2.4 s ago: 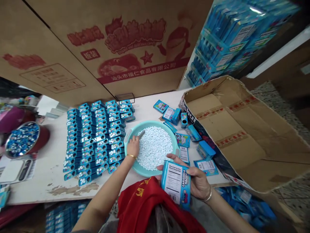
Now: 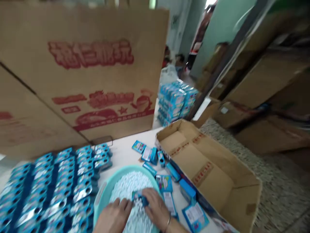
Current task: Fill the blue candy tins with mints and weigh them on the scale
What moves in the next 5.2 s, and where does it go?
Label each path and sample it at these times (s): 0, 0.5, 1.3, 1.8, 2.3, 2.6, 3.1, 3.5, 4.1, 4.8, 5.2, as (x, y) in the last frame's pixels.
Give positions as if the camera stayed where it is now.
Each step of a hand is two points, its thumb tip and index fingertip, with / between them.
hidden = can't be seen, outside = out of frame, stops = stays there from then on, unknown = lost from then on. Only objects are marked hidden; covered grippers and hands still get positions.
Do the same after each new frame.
narrow metal scoop: (136, 205) (135, 208) (135, 215) (142, 209) (129, 189) (142, 202) (137, 210) (144, 206) (136, 202) (137, 207) (139, 203)
blue candy tin: (140, 197) (145, 195) (152, 192) (152, 201) (148, 198) (152, 194) (153, 193) (152, 200) (152, 194) (150, 196) (150, 199)
right hand: (148, 207)/(140, 194) (142, 162)/(136, 155) (155, 201)/(154, 190) (151, 209)/(146, 198) (154, 206)/(149, 195) (154, 203)/(154, 191) (156, 202)/(154, 191) (153, 208)/(147, 198) (155, 202)/(154, 191) (155, 204)/(150, 193) (154, 207)/(149, 196)

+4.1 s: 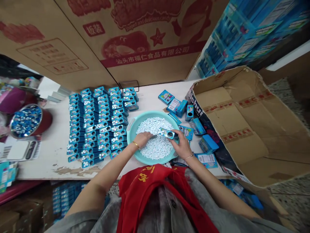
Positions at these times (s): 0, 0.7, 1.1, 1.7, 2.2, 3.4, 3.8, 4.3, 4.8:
narrow metal scoop: (153, 136) (156, 137) (159, 135) (152, 134) (147, 134) (150, 111) (131, 105) (146, 123) (147, 149)
blue candy tin: (168, 134) (165, 134) (165, 136) (162, 144) (164, 137) (133, 110) stops
blue candy tin: (174, 118) (174, 118) (174, 118) (174, 118) (174, 118) (174, 118) (170, 113) (189, 116) (191, 139)
left hand: (150, 139)/(154, 138) (150, 140)/(153, 137) (151, 136)/(151, 137) (158, 146)/(160, 143) (143, 136)/(145, 132) (146, 118)/(146, 113) (129, 110)/(128, 107) (140, 127)/(142, 124) (142, 150)/(145, 150)
right hand: (170, 139)/(171, 132) (170, 140)/(168, 132) (168, 141)/(166, 133) (164, 142)/(166, 137) (165, 142)/(168, 136) (172, 118)/(174, 111) (170, 121)/(169, 116) (190, 118)/(189, 116) (197, 135)/(193, 131)

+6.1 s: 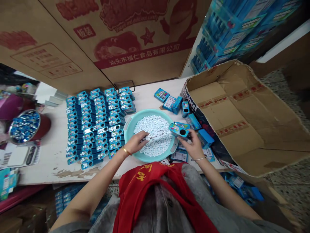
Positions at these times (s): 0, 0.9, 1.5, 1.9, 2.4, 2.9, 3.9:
blue candy tin: (180, 129) (165, 136) (173, 129) (176, 128) (165, 133) (164, 136) (161, 136)
left hand: (149, 141)/(150, 137) (149, 137)/(151, 138) (146, 139)/(151, 136) (154, 146)/(157, 140) (146, 141)/(152, 137) (148, 140)/(152, 139) (141, 138)/(145, 136)
right hand: (179, 138)/(182, 131) (171, 141)/(166, 133) (172, 136)/(176, 129) (174, 135)/(179, 128) (172, 139)/(169, 132) (169, 140)/(165, 133) (167, 140)/(163, 133)

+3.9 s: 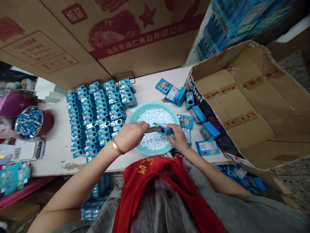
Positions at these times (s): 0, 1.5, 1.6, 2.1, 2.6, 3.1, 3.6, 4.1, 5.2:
narrow metal scoop: (153, 130) (154, 130) (158, 129) (162, 128) (153, 129) (156, 134) (160, 130) (163, 122) (144, 117)
blue candy tin: (164, 130) (173, 125) (170, 126) (167, 129) (166, 122) (175, 122) (165, 129) (158, 131) (128, 106)
left hand: (143, 133)/(147, 131) (146, 136)/(151, 131) (146, 135)/(153, 131) (150, 131)/(152, 131) (150, 134)/(155, 132) (150, 138)/(152, 134) (149, 134)/(153, 133) (155, 135)/(156, 121) (138, 119)/(140, 116)
right hand: (169, 134)/(166, 127) (178, 131)/(177, 124) (176, 132)/(173, 124) (172, 133)/(169, 126) (169, 128)/(170, 121) (176, 128)/(179, 121) (170, 134)/(167, 127) (163, 133)/(161, 126) (188, 107)/(194, 103)

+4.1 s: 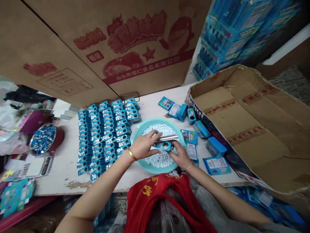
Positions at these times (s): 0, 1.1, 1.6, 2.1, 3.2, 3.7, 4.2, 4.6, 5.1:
narrow metal scoop: (167, 138) (150, 132) (162, 148) (159, 146) (152, 138) (164, 151) (164, 144) (167, 145) (162, 145)
blue candy tin: (164, 146) (135, 121) stops
blue candy tin: (191, 116) (193, 118) (189, 143) (179, 143) (175, 141) (180, 138) (170, 143) (170, 145) (182, 136)
left hand: (160, 150)/(161, 137) (143, 134)/(146, 131) (159, 154)/(164, 150) (153, 151)/(157, 147) (146, 142)/(150, 140) (162, 159)/(166, 152) (155, 150)/(160, 146) (158, 148)/(161, 147) (158, 150)/(163, 147)
right hand: (168, 149)/(166, 141) (191, 123)/(197, 118) (198, 138)/(196, 137) (182, 148)/(182, 139) (179, 147)/(179, 138) (182, 144)/(186, 135) (176, 148)/(173, 140) (174, 149)/(171, 141) (183, 143)/(187, 134)

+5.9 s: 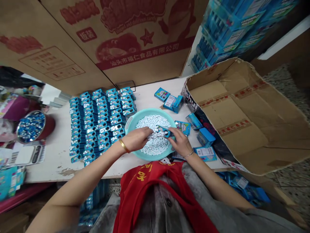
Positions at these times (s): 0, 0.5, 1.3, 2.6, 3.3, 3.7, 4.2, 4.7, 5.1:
narrow metal scoop: (156, 133) (157, 127) (158, 142) (140, 154) (97, 160) (142, 137) (151, 122) (156, 142) (153, 137)
blue candy tin: (164, 131) (163, 134) (173, 126) (144, 161) (88, 165) (89, 163) stops
blue candy tin: (162, 95) (162, 95) (162, 95) (162, 95) (162, 95) (158, 96) (183, 123) (186, 170) (181, 132)
left hand: (147, 138)/(152, 136) (146, 131)/(151, 130) (156, 148)/(158, 142) (137, 165)/(136, 157) (100, 163)/(96, 158) (138, 142)/(140, 138) (145, 130)/(149, 124) (154, 148)/(159, 142) (148, 140)/(151, 135)
right hand: (169, 137)/(167, 129) (167, 138)/(166, 130) (173, 133)/(178, 125) (148, 165)/(144, 153) (170, 104)/(172, 100) (156, 100)/(161, 90) (189, 113)/(180, 115) (187, 151)/(176, 142) (178, 138)/(182, 128)

